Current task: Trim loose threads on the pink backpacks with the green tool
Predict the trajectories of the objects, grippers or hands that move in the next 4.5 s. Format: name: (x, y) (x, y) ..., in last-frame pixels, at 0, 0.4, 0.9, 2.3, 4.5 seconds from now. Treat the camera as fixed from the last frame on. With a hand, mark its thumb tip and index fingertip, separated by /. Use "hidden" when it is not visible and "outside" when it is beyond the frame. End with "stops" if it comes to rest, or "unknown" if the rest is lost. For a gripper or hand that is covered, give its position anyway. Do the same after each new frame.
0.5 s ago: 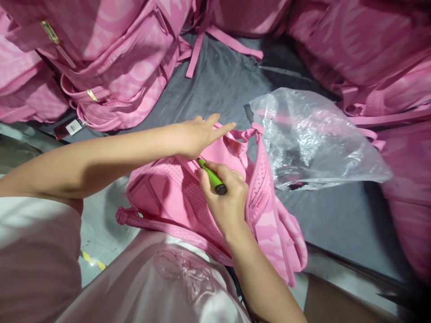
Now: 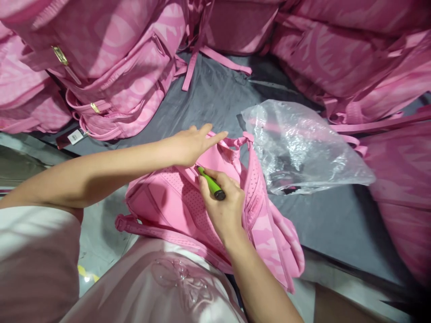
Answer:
green thread trimming tool: (211, 184) (227, 183) (288, 191) (272, 210) outside
pink backpack: (202, 211) (201, 211) (213, 215) (207, 219) hidden
left hand: (193, 154)/(226, 133) (192, 152)/(221, 132) (189, 152)/(217, 130) (184, 176)/(187, 158) unknown
right hand: (201, 177)/(202, 171) (221, 178)/(217, 178) (288, 190)/(279, 180) (264, 188)/(243, 179) (414, 47)/(371, 43)

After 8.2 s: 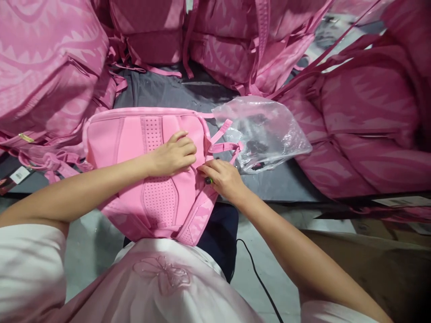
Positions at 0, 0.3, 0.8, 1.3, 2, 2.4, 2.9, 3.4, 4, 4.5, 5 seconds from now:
green thread trimming tool: (209, 180) (204, 180) (197, 172) (197, 168) (184, 146) (236, 154) (229, 183) (220, 179) (224, 175) (226, 182) (201, 226)
pink backpack: (154, 170) (150, 170) (149, 166) (149, 164) (157, 164) (153, 169) (150, 165) (149, 164) (150, 163) (154, 167) (169, 220)
left hand: (192, 164)/(189, 160) (192, 162)/(188, 163) (193, 164)/(188, 161) (192, 164)/(186, 161) (165, 118)/(157, 104) (189, 164)/(191, 144) (193, 171)/(188, 174) (193, 170)/(189, 174) (194, 170)/(189, 174) (185, 169)/(186, 161) (157, 202)/(161, 194)
right hand: (205, 169)/(197, 168) (201, 168)/(196, 170) (195, 164)/(190, 163) (197, 163)/(187, 163) (182, 130)/(178, 134) (242, 142)/(224, 138) (214, 174)/(213, 174) (204, 171)/(204, 173) (204, 170)/(205, 172) (209, 175)/(209, 167) (182, 213)/(162, 208)

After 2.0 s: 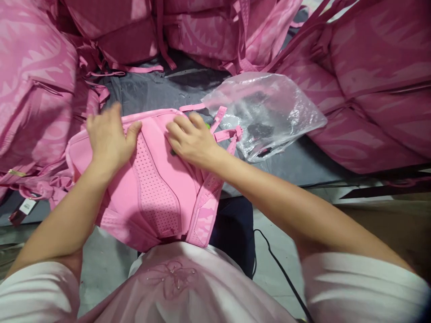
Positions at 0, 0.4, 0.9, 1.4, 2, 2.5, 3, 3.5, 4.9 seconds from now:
green thread trimming tool: (174, 152) (228, 155) (230, 185) (219, 182) (222, 177) (225, 184) (193, 258) (179, 231) (175, 184)
pink backpack: (148, 178) (145, 183) (143, 180) (142, 178) (143, 177) (148, 180) (157, 259) (175, 224) (170, 207)
left hand: (145, 128)/(134, 115) (182, 170)/(180, 149) (189, 177)/(184, 181) (188, 176)/(186, 180) (189, 175)/(186, 179) (181, 175)/(179, 166) (142, 232)/(147, 220) (156, 181)/(155, 139) (164, 167)/(166, 132)
right hand: (166, 136)/(166, 140) (229, 142)/(212, 138) (210, 177)/(210, 177) (200, 176)/(201, 177) (200, 174)/(201, 176) (204, 180)/(204, 171) (171, 242)/(146, 241) (172, 221)/(163, 218) (169, 188)/(164, 183)

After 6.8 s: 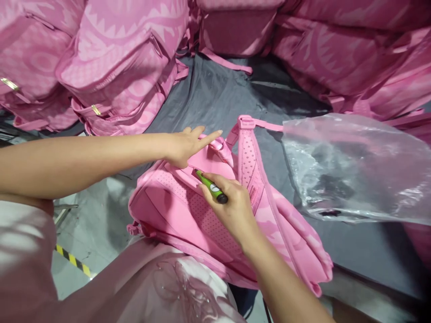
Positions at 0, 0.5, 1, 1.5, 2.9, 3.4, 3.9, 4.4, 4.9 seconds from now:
green thread trimming tool: (211, 187) (204, 185) (202, 183) (204, 181) (326, 207) (347, 220) (375, 238) (312, 278) (303, 202)
pink backpack: (219, 215) (223, 218) (222, 217) (220, 215) (198, 208) (194, 205) (200, 209) (201, 223) (203, 219)
small black card: hidden hidden hidden hidden hidden hidden hidden (251, 191) (246, 168)
left hand: (178, 163)/(220, 131) (181, 162)/(221, 133) (181, 167)/(220, 132) (181, 164)/(219, 133) (184, 155)/(211, 131) (181, 155)/(209, 131) (190, 155)/(212, 129) (245, 189)/(238, 195) (195, 180)/(201, 163)
right hand: (201, 185)/(199, 175) (193, 182)/(191, 172) (190, 178)/(189, 169) (191, 177)/(189, 169) (323, 207)/(327, 196) (328, 211)/(313, 191) (378, 239)/(357, 221) (288, 224)/(287, 203) (266, 180)/(253, 178)

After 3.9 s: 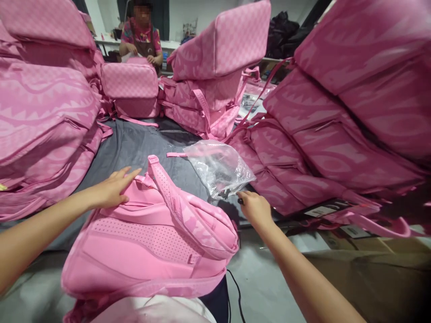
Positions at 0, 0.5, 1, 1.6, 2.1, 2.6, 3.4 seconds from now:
green thread trimming tool: (241, 200) (193, 235) (181, 197) (143, 210) (122, 205) (173, 207) (143, 221)
pink backpack: (148, 238) (138, 244) (144, 240) (146, 241) (140, 220) (138, 236) (146, 247)
small black card: hidden (160, 203) (155, 189) (136, 208) hidden hidden hidden
left hand: (126, 194)/(138, 169) (158, 203)/(158, 209) (130, 212)/(130, 198) (113, 219)/(111, 209) (114, 220)/(112, 202) (112, 221)/(110, 207) (106, 228)/(110, 224)
right hand: (241, 200)/(234, 195) (181, 212)/(172, 201) (166, 192)/(161, 194) (143, 208)/(141, 211) (121, 207)/(121, 206) (177, 197)/(171, 203) (144, 216)/(136, 218)

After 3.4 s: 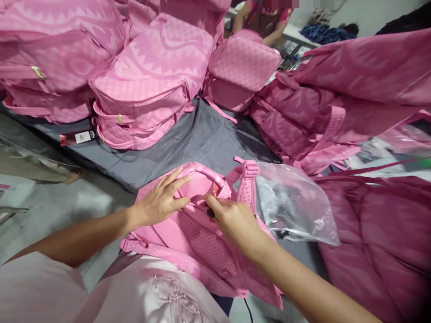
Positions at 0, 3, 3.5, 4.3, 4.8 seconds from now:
green thread trimming tool: (211, 213) hidden (265, 224) (228, 207) (248, 227)
pink backpack: (199, 233) (274, 3) stops
pink backpack: (152, 72) hidden (210, 170) (194, 210) (206, 212)

